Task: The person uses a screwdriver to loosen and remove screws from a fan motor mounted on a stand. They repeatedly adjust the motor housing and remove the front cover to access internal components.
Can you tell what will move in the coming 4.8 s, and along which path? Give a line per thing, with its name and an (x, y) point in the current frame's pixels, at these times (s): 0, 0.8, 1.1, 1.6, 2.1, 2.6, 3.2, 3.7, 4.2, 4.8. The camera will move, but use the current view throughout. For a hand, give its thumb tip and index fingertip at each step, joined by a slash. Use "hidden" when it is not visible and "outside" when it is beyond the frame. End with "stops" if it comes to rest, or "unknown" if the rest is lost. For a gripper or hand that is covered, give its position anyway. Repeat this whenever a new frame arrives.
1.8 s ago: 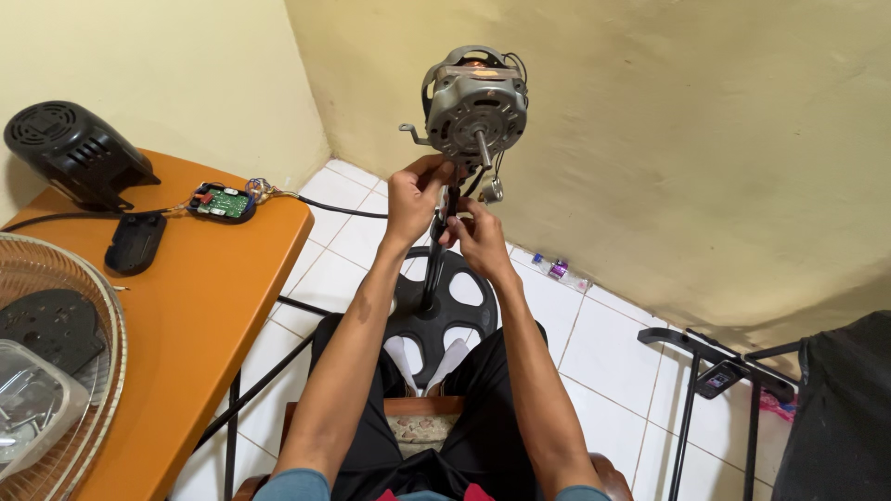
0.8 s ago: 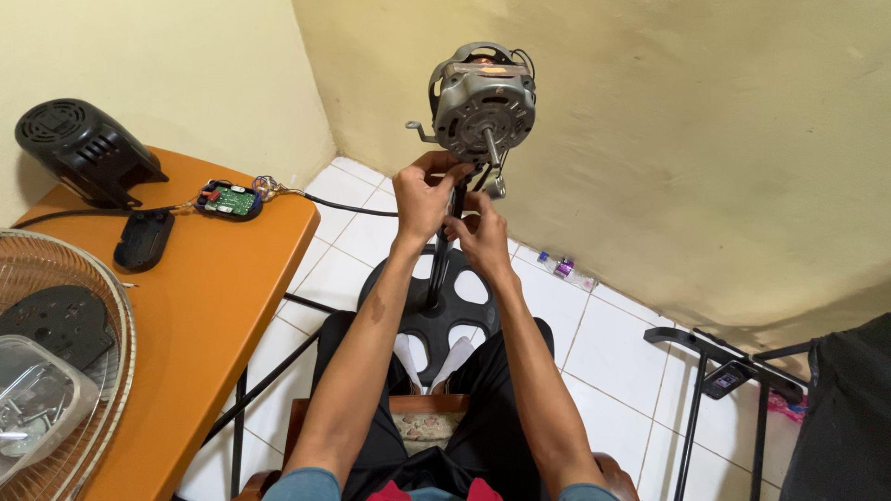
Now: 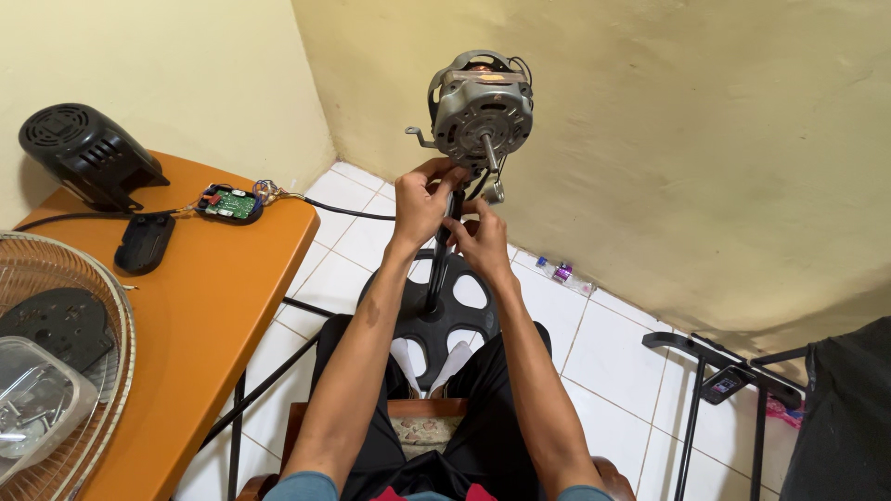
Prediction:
black-handled screwdriver: (457, 205) (459, 204) (460, 206) (459, 204) (456, 209) (427, 220) (170, 285) (70, 334) (78, 331) (213, 252)
small metal screw: hidden hidden hidden hidden (476, 174) (395, 193) (116, 298) outside hidden hidden
left hand: (459, 173)/(463, 166) (463, 176)/(458, 168) (459, 174)/(462, 169) (461, 173)/(465, 170) (465, 175)/(465, 171) (395, 199)/(393, 189) (112, 302)/(112, 290) outside outside (114, 283)/(123, 281)
right hand: (447, 222)/(457, 214) (447, 217)/(464, 212) (452, 217)/(455, 208) (453, 218)/(456, 210) (445, 225)/(460, 218) (419, 235)/(428, 215) (154, 300)/(141, 283) (49, 350)/(54, 341) (56, 347)/(62, 340) (189, 262)/(192, 255)

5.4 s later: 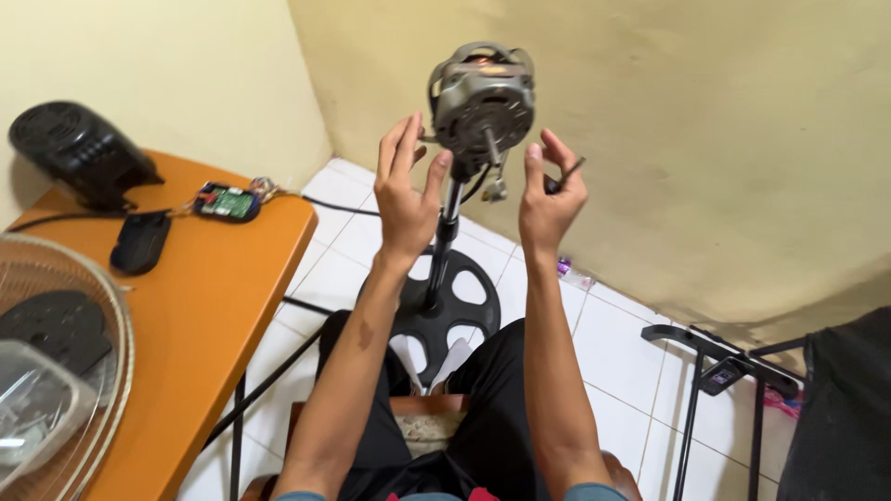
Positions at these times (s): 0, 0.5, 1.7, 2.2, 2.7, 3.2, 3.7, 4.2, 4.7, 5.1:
black-handled screwdriver: (561, 178) (522, 176) (495, 190) (497, 202) (515, 199) (510, 204) (519, 199) (524, 202) (518, 214) (541, 220)
fan motor with front cover and copper coils: (483, 107) (454, 120) (457, 124) (456, 133) (455, 139) (454, 141) (465, 148) (473, 153) (481, 163) (490, 181)
rear metal motor housing: (476, 56) (460, 73) (469, 72) (474, 85) stops
left hand: (447, 151)/(421, 113) (426, 142)/(407, 113) (460, 174)/(418, 115) (417, 156)/(408, 129) (412, 161)/(413, 142) (415, 166)/(415, 145) (432, 183)/(433, 164) (438, 154)/(427, 117) (454, 168)/(445, 123) (456, 185)/(461, 150)
right hand: (535, 146)/(547, 135) (487, 151)/(499, 137) (457, 177)/(493, 135) (456, 192)/(494, 148) (485, 173)/(492, 157) (486, 178)/(491, 165) (503, 173)/(497, 162) (513, 176)/(504, 163) (516, 186)/(508, 172) (523, 197)/(517, 182)

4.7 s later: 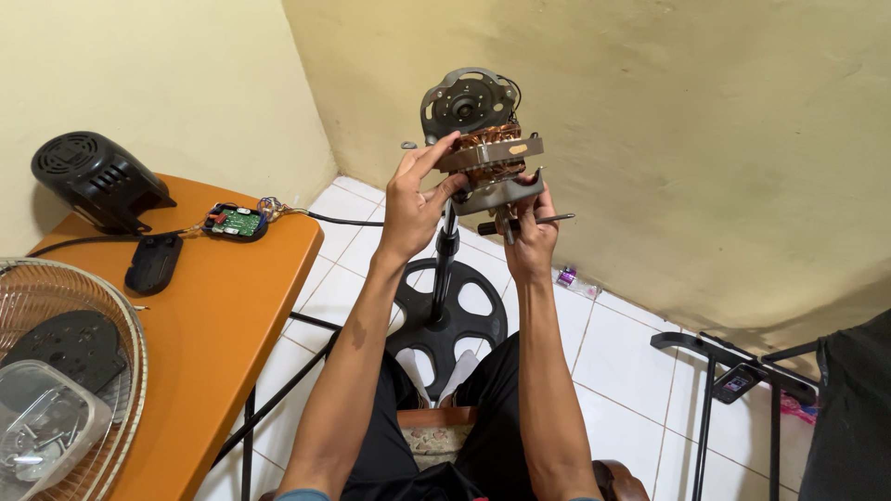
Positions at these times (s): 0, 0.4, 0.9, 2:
black-handled screwdriver: (532, 223) (556, 229) (562, 236) (559, 260)
fan motor with front cover and copper coils: (494, 170) (504, 188) (503, 204) (491, 246)
left hand: (464, 176)/(456, 132) (467, 194)/(472, 158) (464, 216)/(467, 181) (451, 265)/(452, 238)
right hand: (530, 194)/(522, 179) (538, 205)/(532, 189) (536, 220)/(539, 187) (524, 251)/(530, 219)

